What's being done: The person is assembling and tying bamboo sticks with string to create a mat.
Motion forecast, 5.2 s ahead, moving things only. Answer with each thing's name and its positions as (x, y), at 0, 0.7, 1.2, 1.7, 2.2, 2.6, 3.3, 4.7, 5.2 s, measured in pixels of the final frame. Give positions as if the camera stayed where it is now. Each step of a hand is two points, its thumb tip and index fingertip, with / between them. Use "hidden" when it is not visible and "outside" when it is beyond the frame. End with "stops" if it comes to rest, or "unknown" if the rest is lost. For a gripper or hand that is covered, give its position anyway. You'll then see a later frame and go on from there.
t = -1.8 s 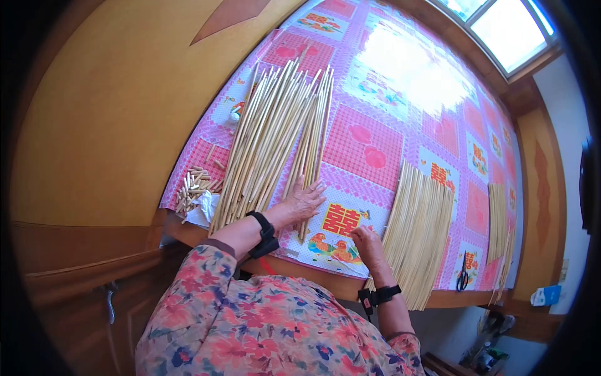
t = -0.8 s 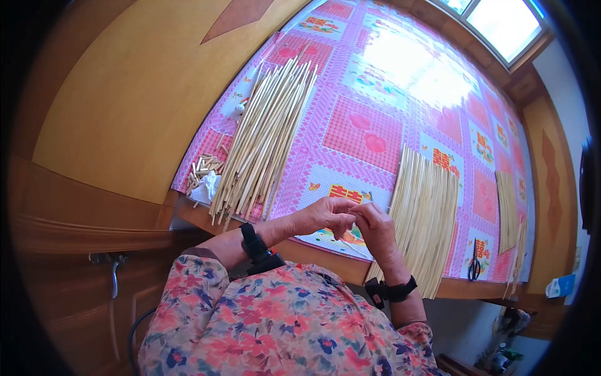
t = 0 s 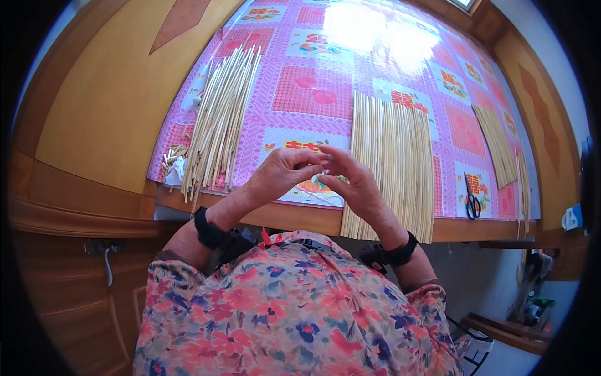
white string: (317, 190) (317, 197) (306, 191) (308, 188) (300, 188) (299, 187) (282, 178) (282, 190) (284, 188)
left hand: (319, 168)/(318, 171) (294, 157)/(298, 141) (315, 162)/(316, 163) (314, 162)/(314, 163) (310, 163)/(310, 163) (305, 154)/(306, 158) (277, 137)/(282, 136) (280, 147)/(286, 152) (280, 149)/(287, 147)
right hand: (321, 174)/(322, 146) (334, 170)/(338, 168) (320, 165)/(324, 162) (344, 153)/(336, 155) (319, 167)/(321, 162) (336, 145)/(333, 148) (284, 137)/(286, 134) (296, 156)/(294, 150) (295, 157)/(297, 151)

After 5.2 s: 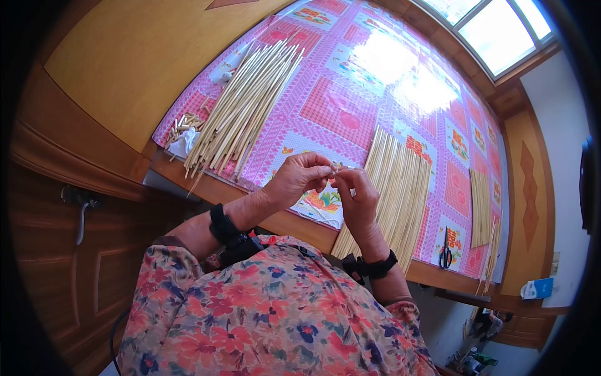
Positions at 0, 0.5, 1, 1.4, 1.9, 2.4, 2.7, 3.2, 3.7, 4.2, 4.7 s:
left hand: (327, 165)/(333, 166) (328, 163)/(330, 162) (333, 166)/(334, 159) (332, 168)/(333, 158) (332, 171)/(336, 153) (326, 175)/(331, 154) (326, 171)/(330, 156) (331, 181)/(336, 169) (328, 185)/(330, 176) (323, 189)/(325, 179) (323, 194)/(325, 181)
right hand: (337, 177)/(342, 173) (335, 174)/(339, 169) (341, 168)/(338, 166) (342, 166)/(341, 164) (337, 175)/(338, 171) (332, 174)/(331, 174) (332, 175)/(333, 175) (343, 179)/(338, 178) (338, 187)/(335, 186) (333, 191)/(331, 189) (333, 194)/(330, 189)

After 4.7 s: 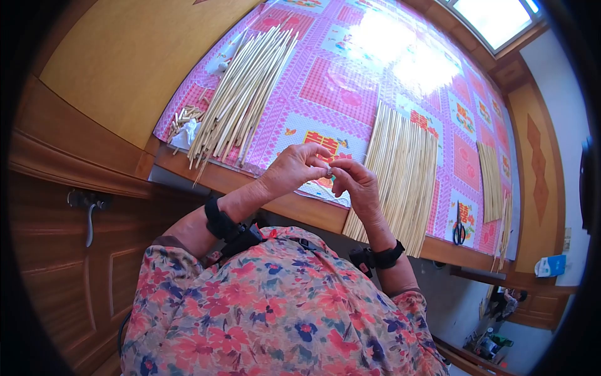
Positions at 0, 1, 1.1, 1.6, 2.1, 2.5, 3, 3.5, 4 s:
white string: (322, 189) (324, 184) (325, 184) (325, 184) (327, 184) (329, 183) (332, 184) stops
left hand: (327, 168)/(328, 155) (328, 163)/(334, 152) (329, 163)/(335, 153) (332, 158)/(338, 146) (331, 166)/(329, 166) (332, 166)/(329, 168) (334, 161)/(332, 163) (333, 166)/(332, 168) (342, 161)/(340, 167)
right hand: (338, 167)/(334, 163) (341, 160)/(337, 163) (341, 161)/(336, 161) (334, 168)/(335, 158) (340, 168)/(343, 163) (343, 169)/(346, 165) (346, 171)/(345, 157) (348, 170)/(347, 170) (371, 160)/(368, 153)

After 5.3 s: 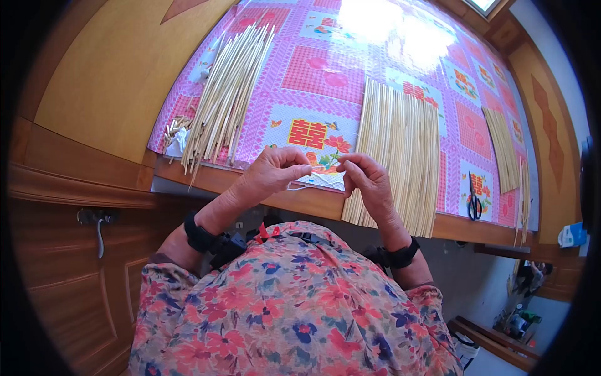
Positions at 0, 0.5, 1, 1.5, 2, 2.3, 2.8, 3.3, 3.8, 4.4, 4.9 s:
white string: (317, 179) (324, 187) (355, 197) (325, 193) (324, 185) (323, 182) (333, 176) (328, 174) (326, 175) stops
left hand: (309, 167)/(310, 169) (317, 177)/(321, 175) (356, 188)/(360, 180) (349, 168)/(350, 170) (350, 162)/(352, 163) (346, 157)/(347, 158) (343, 154)/(351, 153) (341, 148)/(349, 148) (340, 149)/(345, 149) stops
right hand: (347, 163)/(340, 160) (346, 180)/(348, 180) (364, 184)/(364, 183) (360, 173)/(360, 170) (371, 161)/(370, 162) (374, 151)/(369, 153) (351, 163)/(353, 156) (353, 160)/(355, 153) (353, 157)/(355, 151) (351, 149)/(353, 146) (352, 150)/(350, 147)

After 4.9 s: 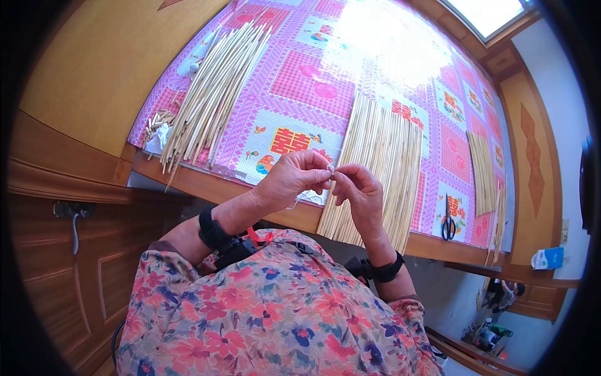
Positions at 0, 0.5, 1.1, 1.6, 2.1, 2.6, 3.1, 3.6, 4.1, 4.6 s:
white string: (304, 196) (299, 198) (299, 197) (298, 198) (295, 197) (296, 195) (299, 191) (303, 189) (296, 193) (292, 197)
left hand: (327, 169)/(331, 169) (323, 175)/(326, 172) (323, 175)/(324, 173) (322, 171)/(320, 169) (319, 167)/(319, 151) (317, 166)/(318, 148) stops
right hand: (338, 174)/(337, 169) (332, 175)/(332, 173) (328, 174)/(332, 175) (326, 171)/(327, 168) (327, 165)/(324, 163) (325, 162)/(325, 163) (324, 165)/(327, 160) (325, 166)/(329, 162) (330, 165)/(328, 161) (330, 169)/(333, 162)

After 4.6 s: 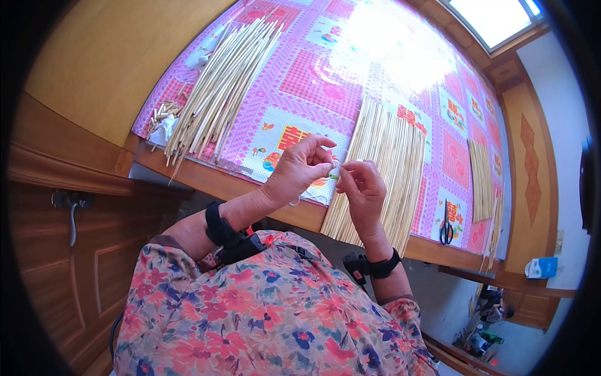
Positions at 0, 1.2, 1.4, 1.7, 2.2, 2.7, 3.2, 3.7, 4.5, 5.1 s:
left hand: (331, 164)/(334, 144) (328, 157)/(329, 149) (329, 155)/(331, 148) (330, 156)/(332, 149) (330, 158)/(333, 152) (325, 166)/(329, 162) (324, 169)/(327, 169) (325, 179)/(326, 179) (319, 179)/(318, 183) (310, 176)/(311, 180)
right hand: (343, 170)/(346, 163) (341, 156)/(335, 156) (340, 156)/(335, 156) (341, 157)/(337, 156) (341, 157)/(338, 156) (342, 161)/(341, 158) (342, 166)/(341, 159) (336, 177)/(337, 172) (338, 181)/(336, 178) (325, 184)/(325, 177)

